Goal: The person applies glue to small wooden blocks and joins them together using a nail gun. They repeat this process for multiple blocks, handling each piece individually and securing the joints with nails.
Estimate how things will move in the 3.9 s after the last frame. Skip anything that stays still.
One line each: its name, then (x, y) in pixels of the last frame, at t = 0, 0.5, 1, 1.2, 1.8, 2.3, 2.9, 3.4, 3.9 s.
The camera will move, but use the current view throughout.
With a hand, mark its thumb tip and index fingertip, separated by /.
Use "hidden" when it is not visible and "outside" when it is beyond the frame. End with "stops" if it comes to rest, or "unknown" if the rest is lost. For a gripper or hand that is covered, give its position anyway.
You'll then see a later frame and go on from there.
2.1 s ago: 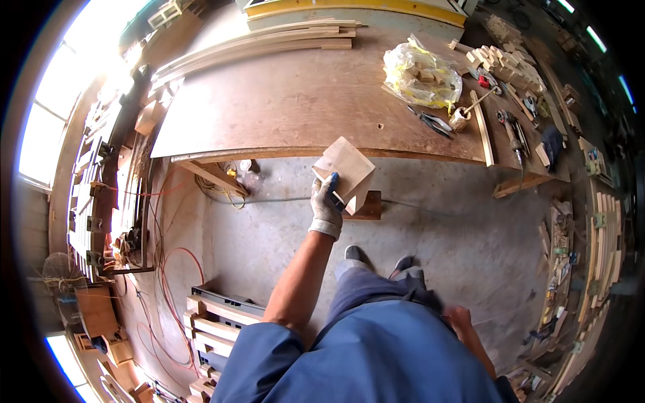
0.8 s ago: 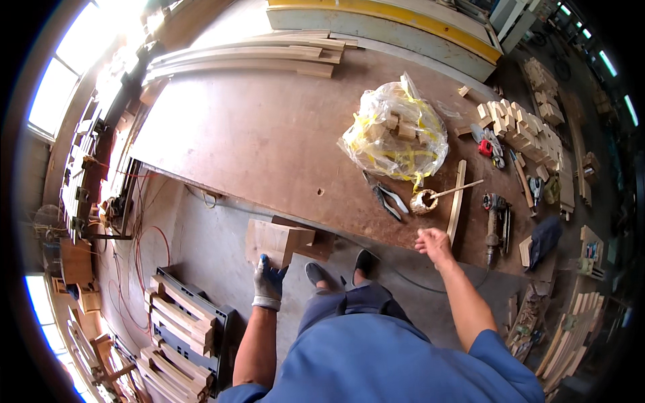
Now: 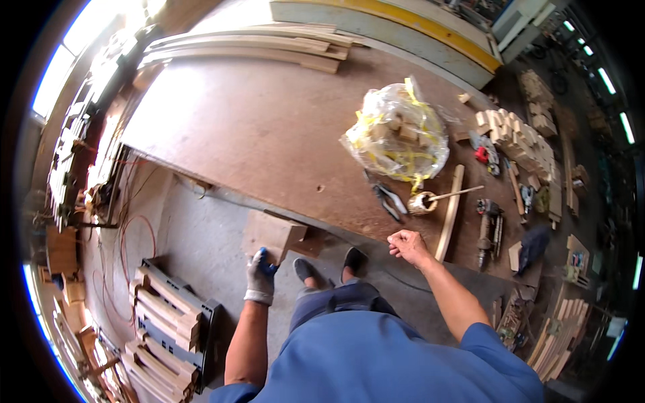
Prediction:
large square wooden leg: (272, 236) (267, 230) (277, 228) (281, 228) (282, 230) (284, 232) (285, 231) (293, 231) (297, 229)
long flat wooden strip: (451, 213) (451, 213) (420, 272) (368, 254) (320, 225) (314, 224) (358, 266) (344, 260) (333, 252)
left hand: (259, 253)/(258, 246) (255, 250)/(258, 246) (270, 244)/(261, 236) (254, 233)/(239, 233) (256, 221)/(255, 219) (259, 221)/(255, 220) (261, 227)/(259, 226) (273, 224)/(253, 214) (276, 223)/(266, 218)
right hand: (388, 237)/(389, 242) (443, 205)/(451, 203) (417, 274)/(415, 265) (357, 243)/(360, 233) (300, 219)/(292, 205) (297, 220)/(288, 205) (345, 245)/(337, 233) (325, 234)/(319, 221) (311, 226)/(309, 212)

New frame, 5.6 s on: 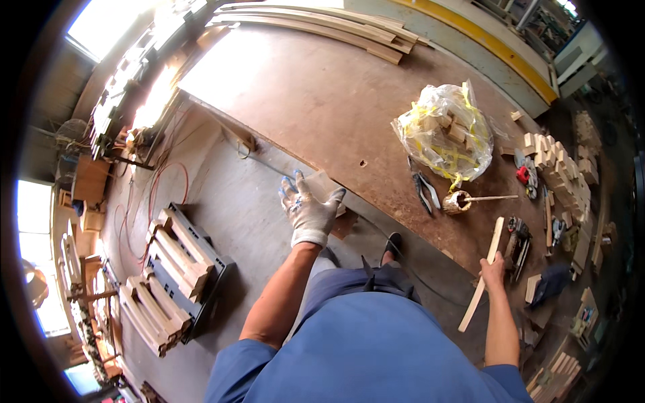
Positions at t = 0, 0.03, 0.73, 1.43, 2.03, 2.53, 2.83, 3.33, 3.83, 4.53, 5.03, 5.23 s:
long flat wooden strip: (486, 275) (487, 270) (499, 240) (526, 206) stops
small wooden block: hidden hidden hidden hidden (454, 137) (446, 163) (438, 203) (422, 212) (422, 209) (427, 205) (429, 207) (432, 208)
thin wooden glue stick: (491, 197) (491, 197) (491, 197) (491, 197) (491, 197) (491, 197) (491, 197) (491, 197) (490, 203) (497, 209) stops
left hand: (338, 192)/(293, 175) (340, 193)/(293, 176) (330, 213)/(328, 168) (333, 216)/(322, 170) (375, 268)/(369, 251) (404, 221)/(397, 202) (418, 202)/(433, 199) (418, 208)/(421, 206) (414, 198)/(424, 203) (416, 196)/(429, 199) (416, 196)/(431, 201) (419, 197)/(435, 203)
right hand: (483, 259)/(488, 258) (484, 256)/(490, 253) (495, 236)/(500, 226) (454, 206)/(458, 201) (443, 138)/(456, 142) (467, 165)/(439, 171) (460, 207)/(427, 206) (430, 225)/(432, 216) (484, 201)/(480, 203) (498, 206)/(491, 211) (513, 213)/(504, 216) (512, 214)/(502, 215)

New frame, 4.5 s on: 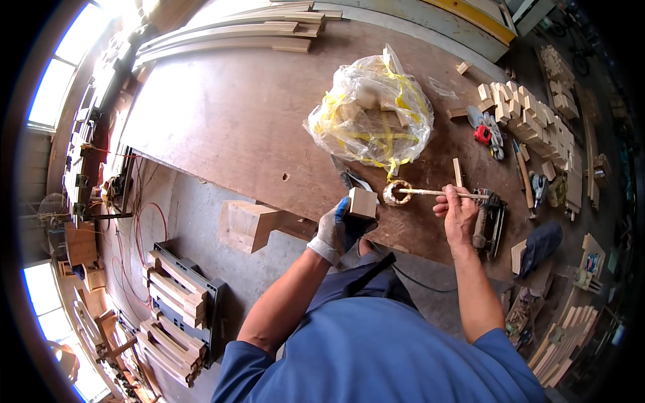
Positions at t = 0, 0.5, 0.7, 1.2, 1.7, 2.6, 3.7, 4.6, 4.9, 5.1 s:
thin wooden glue stick: (443, 193) (449, 197) (438, 203) (427, 200) (416, 221) (431, 210) (424, 226) (409, 236) (391, 241) (386, 241)
left hand: (346, 198)/(365, 195) (349, 197)/(370, 196) (353, 196)/(374, 197) (353, 197)/(378, 198) (350, 196)/(371, 195) (343, 194)/(367, 191) (344, 192)/(366, 190) (340, 193)/(362, 189) stops
right hand: (449, 186)/(443, 191) (471, 190)/(461, 194) (465, 195)/(453, 198) (448, 194)/(438, 196) (428, 218)/(422, 217) (446, 206)/(439, 206) (436, 227)/(427, 222) (419, 242)/(414, 235) (404, 257)/(392, 248) (398, 259)/(386, 253)

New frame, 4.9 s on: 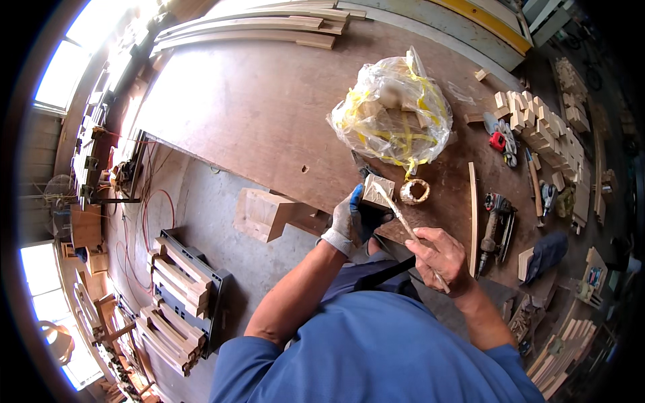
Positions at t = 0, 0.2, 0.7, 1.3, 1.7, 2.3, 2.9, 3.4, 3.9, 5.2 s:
small wooden block: (379, 191) (378, 192) (376, 192) (378, 197) (375, 196) (370, 192) (355, 202) (268, 241) (262, 219) (266, 218)
thin wooden glue stick: (412, 235) (406, 235) (422, 237) (439, 212) (431, 227) (419, 233) (452, 195) (444, 178) stops
left hand: (359, 185)/(379, 183) (358, 185)/(379, 183) (356, 183)/(375, 180) (358, 188)/(382, 189) (356, 186)/(379, 186) (352, 185)/(374, 183) (333, 195)/(360, 194) (273, 260)/(264, 228) (255, 230)/(263, 204) (257, 228)/(268, 202)
right hand: (421, 253)/(411, 243) (415, 255)/(404, 248) (434, 247)/(426, 242) (452, 224)/(442, 218) (440, 238)/(432, 231) (429, 252)/(419, 244) (462, 188)/(456, 191) (419, 217)/(425, 225) (379, 229)/(386, 207) (375, 242)/(382, 215)

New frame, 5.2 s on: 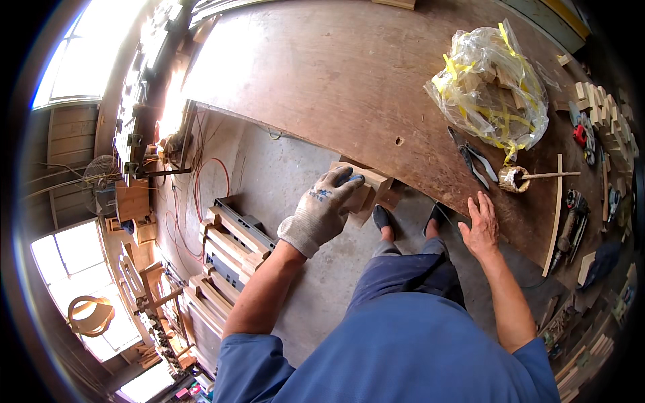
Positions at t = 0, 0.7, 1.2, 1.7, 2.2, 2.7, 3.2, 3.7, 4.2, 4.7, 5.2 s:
gray pneumatic nail gun: (569, 226) (569, 226) (569, 215) (580, 221) (523, 237) (443, 236) (433, 231) (428, 228) (428, 226) (421, 222) (417, 216)
right hand: (462, 227)/(471, 199) (461, 226)/(471, 200) (550, 223)/(560, 217) (570, 238)/(579, 233) (510, 251)/(514, 245) (435, 262)/(439, 248) (431, 263)/(430, 255) (429, 258)/(429, 249) (424, 256)/(424, 247) (420, 249)/(420, 244) (419, 244)/(414, 233)

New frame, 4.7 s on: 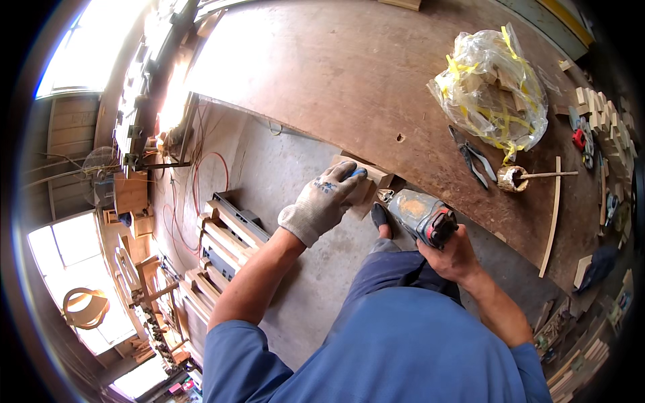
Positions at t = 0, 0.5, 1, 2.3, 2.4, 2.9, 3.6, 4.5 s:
gray pneumatic nail gun: (420, 217) (416, 211) (414, 209) (409, 223) (408, 224) (408, 223) (408, 224) (429, 232)
right hand: (419, 244)/(419, 239) (418, 238)/(413, 228) (416, 237)/(413, 224) (416, 249)/(415, 238) (415, 248)/(414, 237) (413, 247)/(412, 232) (414, 246)/(414, 233) (428, 255)/(429, 246)

